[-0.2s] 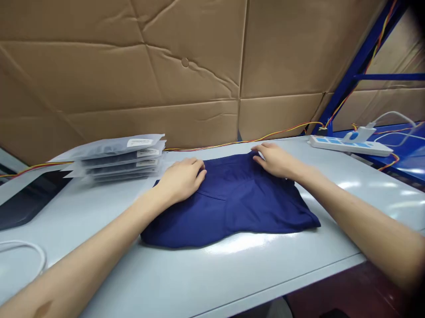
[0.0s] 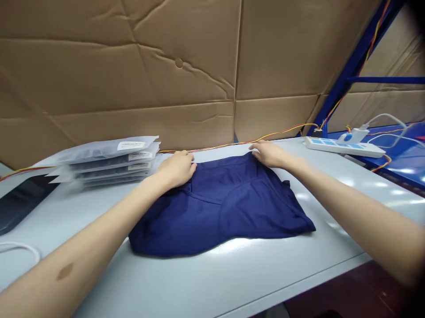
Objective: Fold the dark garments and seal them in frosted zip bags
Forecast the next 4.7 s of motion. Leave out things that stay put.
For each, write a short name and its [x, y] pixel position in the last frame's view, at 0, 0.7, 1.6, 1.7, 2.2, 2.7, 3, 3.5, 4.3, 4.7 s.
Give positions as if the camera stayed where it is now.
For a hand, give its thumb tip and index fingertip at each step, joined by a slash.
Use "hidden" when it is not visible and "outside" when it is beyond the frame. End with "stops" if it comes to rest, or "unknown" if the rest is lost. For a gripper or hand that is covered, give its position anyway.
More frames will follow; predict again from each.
navy blue garment: [222, 203] [224, 207] [226, 201] [225, 202] [221, 202] [215, 190] [212, 192] [210, 191] [230, 186] [235, 187]
left hand: [195, 165]/[194, 166] [197, 192]/[200, 187] [187, 199]/[193, 193] [177, 211]/[182, 208] [151, 237]/[154, 232] [164, 188]/[160, 186] [159, 184]/[153, 180] [153, 188]/[149, 192] [200, 157]/[198, 160] [211, 178]/[210, 178]
right hand: [254, 153]/[249, 151] [267, 173]/[264, 175] [272, 170]/[267, 171] [284, 175]/[278, 175] [296, 206]/[293, 202] [273, 173]/[268, 172] [256, 172]/[254, 172] [261, 173]/[261, 174] [260, 165]/[264, 163] [262, 166]/[261, 158]

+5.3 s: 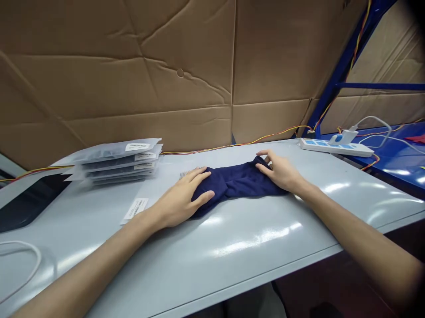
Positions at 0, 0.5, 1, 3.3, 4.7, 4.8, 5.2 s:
navy blue garment: [234, 184] [235, 185] [236, 179] [228, 186] [225, 197] [220, 197] [209, 196]
frosted zip bag: [161, 190] [161, 190] [161, 190] [161, 190] [184, 173] [184, 173] [177, 182]
left hand: [212, 192]/[210, 174] [192, 198]/[192, 175] [206, 199]/[204, 178] [90, 159]/[93, 154] [198, 188]/[203, 188] [196, 192]/[204, 190] [190, 191]/[196, 189]
right hand: [257, 165]/[256, 156] [259, 160]/[258, 153] [240, 147]/[241, 140] [226, 174]/[233, 177] [229, 181]/[218, 181] [223, 180]/[212, 179] [215, 188]/[216, 196]

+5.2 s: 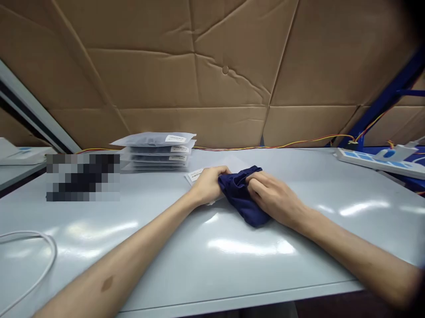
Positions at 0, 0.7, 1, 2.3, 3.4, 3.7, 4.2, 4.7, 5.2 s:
navy blue garment: [244, 195] [239, 205] [235, 202] [239, 186] [239, 179] [237, 177] [240, 175] [241, 174] [242, 170]
frosted zip bag: [214, 177] [215, 179] [215, 177] [227, 166] [235, 169] [235, 168] [237, 170] [239, 169] [241, 168]
left hand: [227, 187]/[232, 186] [236, 175]/[234, 181] [230, 177]/[232, 180] [221, 174]/[226, 175] [229, 186]/[223, 174] [220, 180]/[224, 175] [215, 191]/[233, 175] [233, 188]/[229, 186] [229, 189]/[230, 193]
right hand: [252, 188]/[252, 197] [242, 202]/[230, 202] [242, 201]/[224, 194] [244, 180]/[229, 173] [252, 188]/[251, 164] [250, 179]/[250, 166] [259, 172]/[256, 167] [243, 189]/[239, 176] [236, 191]/[239, 192]

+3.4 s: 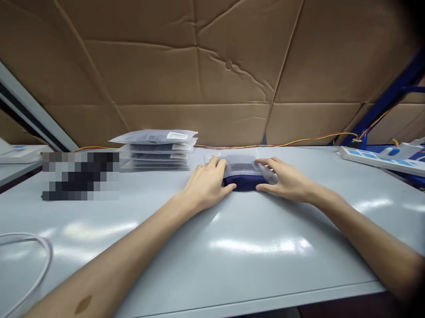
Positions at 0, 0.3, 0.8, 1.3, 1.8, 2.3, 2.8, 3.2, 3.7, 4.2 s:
navy blue garment: [243, 178] [241, 175] [245, 174] [249, 172] [250, 168] [250, 164] [247, 165] [247, 169] [236, 188] [235, 185]
frosted zip bag: [239, 167] [239, 166] [242, 168] [247, 167] [249, 165] [248, 163] [246, 164] [249, 170] [232, 202] [230, 201]
left hand: [233, 185]/[227, 172] [223, 179]/[227, 173] [219, 190]/[238, 173] [238, 186]/[233, 184] [234, 187]/[235, 192] [240, 173]/[240, 179] [239, 175]/[241, 184] [250, 190]/[249, 199] [253, 209]/[253, 181] [251, 196]/[247, 179]
right hand: [257, 186]/[255, 162] [254, 178]/[254, 164] [263, 171]/[260, 165] [249, 188]/[244, 174] [241, 190]/[244, 190] [261, 168]/[261, 177] [270, 161]/[267, 166] [277, 158]/[275, 158] [260, 172]/[256, 167] [267, 170]/[264, 165]

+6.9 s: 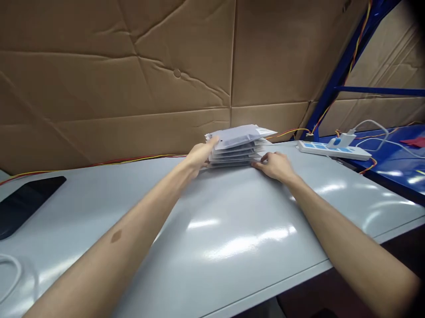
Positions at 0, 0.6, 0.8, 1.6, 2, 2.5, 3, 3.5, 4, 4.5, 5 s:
navy blue garment: [238, 136] [238, 137] [238, 137] [238, 137] [230, 138] [192, 179] [190, 193] [196, 206] [198, 207] [199, 205] [196, 197]
frosted zip bag: [239, 135] [239, 137] [239, 137] [240, 137] [233, 137] [193, 183] [194, 208] [194, 224] [199, 223] [200, 220] [196, 214]
left hand: [219, 137]/[218, 150] [177, 189]/[178, 183] [176, 189]/[179, 184] [176, 190]/[178, 186] [176, 189]/[176, 182] [179, 185]/[182, 166] [181, 202]/[196, 193] [204, 225]/[211, 201] [208, 230]/[215, 193] [210, 222]/[213, 190] [208, 211]/[202, 187]
right hand: [252, 163]/[262, 162] [236, 162]/[229, 154] [220, 188]/[217, 184] [256, 146]/[261, 132] [260, 147]/[260, 140] [202, 206]/[202, 202] [217, 179]/[219, 179] [222, 174]/[225, 180] [224, 175]/[229, 184] [222, 183]/[226, 188] [217, 192]/[222, 199]

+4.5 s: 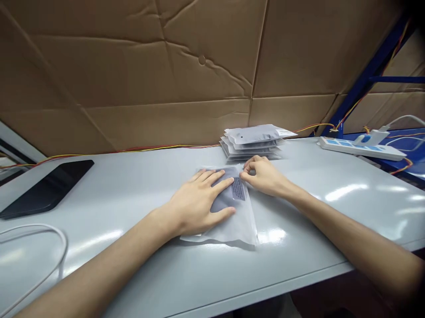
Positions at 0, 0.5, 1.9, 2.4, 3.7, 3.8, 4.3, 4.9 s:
navy blue garment: [220, 193] [216, 185] [206, 182] [218, 187] [244, 180] [243, 181] [238, 186] [225, 189]
frosted zip bag: [221, 208] [218, 202] [207, 200] [214, 206] [190, 207] [185, 205] [180, 202] [178, 201]
left hand: [234, 209]/[234, 180] [230, 199]/[223, 176] [223, 195]/[219, 173] [233, 197]/[226, 172] [211, 185]/[204, 177] [208, 181]/[199, 178] [205, 180]/[195, 181] [202, 177]/[197, 176]
right hand: [242, 173]/[246, 179] [238, 182]/[243, 188] [236, 189]/[238, 194] [230, 179]/[232, 187] [262, 169]/[269, 173] [259, 165]/[258, 164] [233, 180]/[239, 176] [224, 174]/[225, 172]

